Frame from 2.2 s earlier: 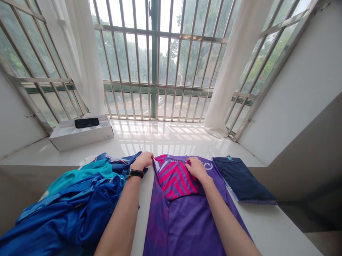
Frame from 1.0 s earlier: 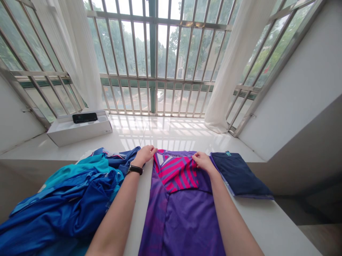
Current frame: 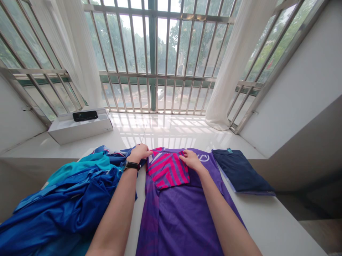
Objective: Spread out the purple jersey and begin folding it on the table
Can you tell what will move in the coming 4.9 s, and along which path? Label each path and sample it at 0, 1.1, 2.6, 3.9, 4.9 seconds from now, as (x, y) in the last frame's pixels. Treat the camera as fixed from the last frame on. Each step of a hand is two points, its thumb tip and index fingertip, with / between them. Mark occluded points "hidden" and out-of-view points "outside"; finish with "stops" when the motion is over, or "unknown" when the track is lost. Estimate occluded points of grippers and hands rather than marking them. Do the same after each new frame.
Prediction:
purple jersey with pink striped sleeve: (183, 200) (182, 200) (182, 200) (188, 212) (186, 206)
left hand: (150, 152)/(148, 154) (148, 151)/(149, 149) (186, 165)/(182, 158) (191, 180)/(185, 164) (162, 170)/(159, 158)
right hand: (180, 157)/(180, 156) (180, 158)/(181, 161) (186, 153)/(185, 153) (198, 167)/(204, 157) (175, 171)/(178, 160)

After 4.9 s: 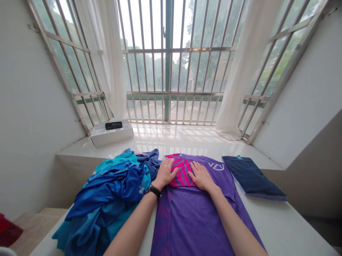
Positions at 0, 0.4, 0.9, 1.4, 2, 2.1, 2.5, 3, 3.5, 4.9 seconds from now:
purple jersey with pink striped sleeve: (199, 203) (199, 200) (198, 199) (198, 198) (198, 198) (198, 197) (198, 197) hidden hidden (198, 197)
left hand: (177, 170)/(174, 160) (172, 164)/(168, 158) (171, 164)/(163, 157) (177, 169)/(171, 160) (178, 170)/(167, 159) stops

